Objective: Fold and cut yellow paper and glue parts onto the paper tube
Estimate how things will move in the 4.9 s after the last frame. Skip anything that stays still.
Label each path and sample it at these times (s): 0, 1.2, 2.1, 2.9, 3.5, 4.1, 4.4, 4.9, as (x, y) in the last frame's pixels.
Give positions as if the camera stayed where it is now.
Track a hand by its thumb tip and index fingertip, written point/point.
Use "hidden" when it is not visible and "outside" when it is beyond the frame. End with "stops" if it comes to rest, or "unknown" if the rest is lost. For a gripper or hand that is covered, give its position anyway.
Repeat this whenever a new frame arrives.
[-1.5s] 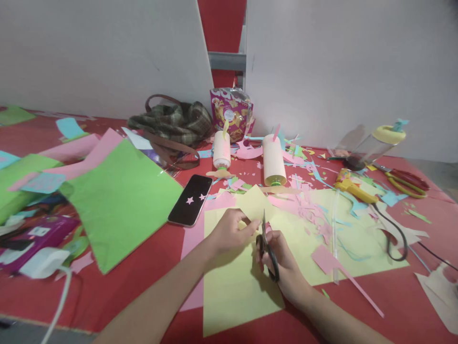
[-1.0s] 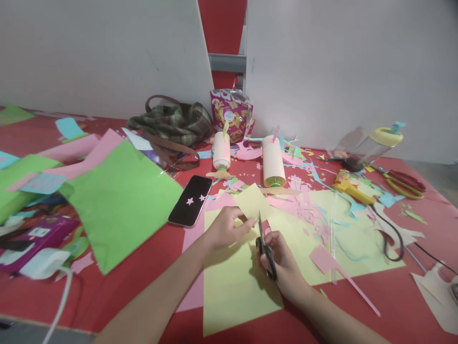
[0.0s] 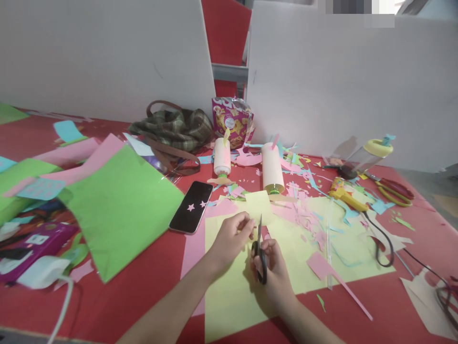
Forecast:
small yellow paper piece: (258, 207) (259, 214) (265, 215) (265, 227) (266, 226) (266, 233) (264, 240) (264, 233)
left hand: (254, 222)/(252, 235) (247, 226)/(243, 238) (252, 227)/(247, 239) (246, 229)/(242, 238) (251, 228)/(247, 239) stops
right hand: (255, 256)/(264, 252) (257, 258)/(260, 256) (256, 256)/(261, 255) (254, 262)/(261, 258) (255, 260)/(260, 257) (255, 259)/(260, 258) (254, 260)/(256, 254) (259, 257)/(252, 265)

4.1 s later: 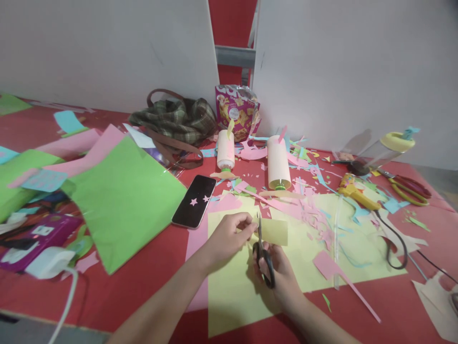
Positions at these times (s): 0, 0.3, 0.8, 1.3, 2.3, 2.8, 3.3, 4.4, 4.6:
small yellow paper piece: (273, 231) (270, 239) (270, 232) (268, 233) (246, 243) (240, 243) (237, 242) (250, 226) (249, 223)
left hand: (256, 225)/(252, 236) (254, 222)/(250, 233) (257, 222)/(251, 235) (256, 224)/(249, 236) (253, 231)/(243, 239) (250, 229)/(242, 239) (249, 228)/(241, 236) (258, 225)/(253, 235) (257, 224)/(252, 234)
right hand: (260, 258)/(265, 256) (259, 260)/(261, 252) (264, 256)/(257, 264) (266, 257)/(259, 264) (261, 260)/(263, 265) (260, 265)/(267, 264) (261, 265)/(268, 264) (265, 257)/(267, 259) (265, 257)/(268, 259)

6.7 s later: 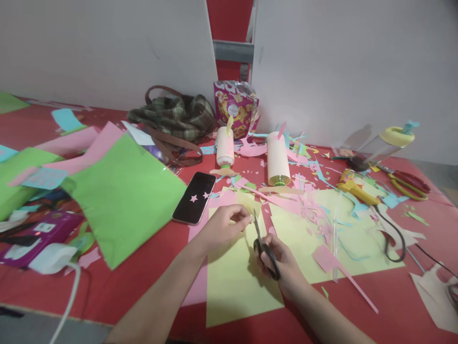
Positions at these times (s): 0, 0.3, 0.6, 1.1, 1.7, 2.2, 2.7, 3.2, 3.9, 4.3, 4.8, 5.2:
black-handled scissors: (260, 239) (260, 239) (260, 239) (260, 239) (260, 239) (260, 239) (260, 240) (271, 233) (276, 232) (290, 224) (299, 231) (297, 252)
small yellow paper piece: (248, 204) (248, 204) (249, 204) (251, 202) (251, 203) (251, 203) (248, 205) (257, 218) (249, 214) (263, 219) (277, 224) (280, 236)
left hand: (251, 218)/(250, 225) (253, 219)/(251, 226) (251, 220)/(250, 226) (249, 218)/(248, 223) (248, 219)/(247, 223) (248, 218)/(247, 222) (251, 219)/(250, 225) (249, 217)/(248, 223) (245, 212)/(244, 218) (239, 211)/(242, 215) (267, 239)/(266, 243) (273, 252)/(270, 250)
right hand: (261, 255)/(267, 252) (262, 254)/(267, 251) (262, 255)/(268, 254) (262, 254)/(269, 253) (263, 255)/(269, 254) (262, 254)/(267, 253) (263, 254)/(267, 252) (277, 246)/(271, 244) (288, 241)/(276, 244) (287, 234)/(290, 234) (319, 252)/(298, 245) (327, 274)/(282, 250)

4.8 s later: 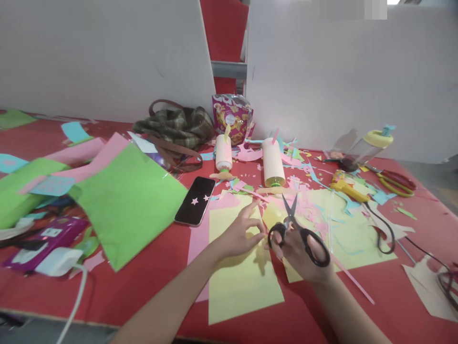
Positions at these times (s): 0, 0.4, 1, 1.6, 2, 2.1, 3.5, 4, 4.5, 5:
black-handled scissors: (291, 222) (290, 240) (297, 226) (317, 211) (303, 214) (303, 215) (296, 219) (295, 222) (299, 220) (301, 218)
small yellow paper piece: (273, 220) (276, 230) (247, 208) (241, 197) (247, 190) stops
left hand: (264, 235)/(264, 239) (270, 246)/(268, 245) (239, 203)/(241, 206) (229, 200)/(231, 203) (240, 204)/(242, 208) (244, 207)/(245, 212) (234, 206)/(236, 209) (225, 204)/(225, 204) (268, 244)/(272, 233) (270, 248)/(276, 236)
right hand: (309, 238)/(291, 235) (317, 256)/(277, 240) (321, 238)/(293, 232) (307, 216)/(323, 208) (297, 222)/(306, 213) (298, 224)/(304, 215) (291, 228)/(297, 220) (291, 227)/(298, 219) (293, 226)/(300, 217) (297, 223)/(302, 218)

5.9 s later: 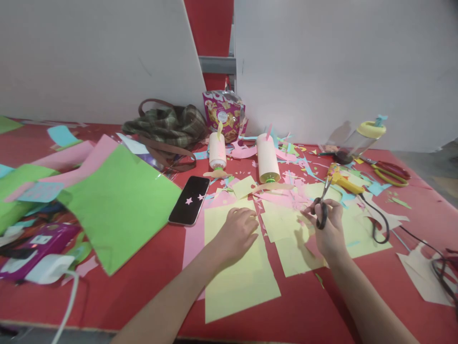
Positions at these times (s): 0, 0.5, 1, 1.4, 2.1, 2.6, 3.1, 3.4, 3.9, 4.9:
black-handled scissors: (321, 203) (300, 209) (306, 209) (303, 212) (294, 216) (287, 219) (264, 228) stops
small yellow paper piece: (243, 187) (245, 188) (238, 185) (256, 209) (269, 221) (266, 211) (248, 197) (252, 199) stops
left hand: (256, 232)/(257, 231) (251, 215)/(249, 203) (235, 202)/(234, 190) (246, 214)/(245, 201) (254, 234)/(269, 234) (253, 218)/(256, 214) (246, 212)/(246, 204) (249, 216)/(249, 206) stops
right hand: (317, 207)/(323, 206) (298, 220)/(302, 212) (301, 216)/(306, 209) (297, 218)/(305, 213) (282, 229)/(298, 218) (282, 228)/(293, 219) (263, 236)/(266, 231) (263, 235)/(267, 230) (265, 235)/(269, 232) (263, 236)/(270, 233)

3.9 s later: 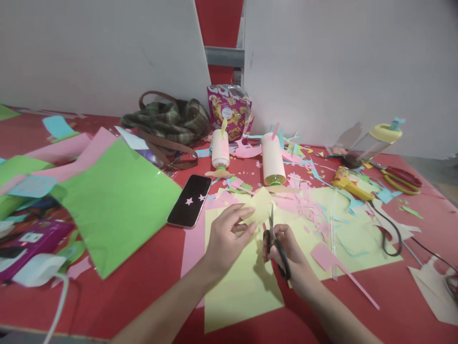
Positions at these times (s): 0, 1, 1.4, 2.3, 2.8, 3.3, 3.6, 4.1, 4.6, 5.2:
black-handled scissors: (272, 235) (271, 236) (269, 239) (269, 239) (267, 240) (266, 242) (266, 242) (267, 241) (265, 242) (264, 244)
small yellow paper piece: (260, 205) (260, 206) (260, 207) (260, 209) (259, 211) (255, 213) (256, 214) (257, 210) (257, 213) (261, 212)
left hand: (254, 224)/(256, 213) (253, 223)/(255, 211) (254, 223)/(256, 213) (254, 225)/(258, 214) (250, 222)/(256, 215) (255, 222)/(244, 205) (255, 222)/(245, 202) (252, 217)/(241, 202) (258, 223)/(255, 237) (254, 219)/(251, 232)
right hand: (271, 246)/(275, 240) (269, 246)/(276, 242) (268, 250)/(273, 245) (268, 249)/(274, 246) (265, 252)/(274, 247) (263, 253)/(272, 247) (264, 252)/(273, 248) (264, 251)/(274, 248) (265, 254)/(270, 250) (262, 255)/(271, 250)

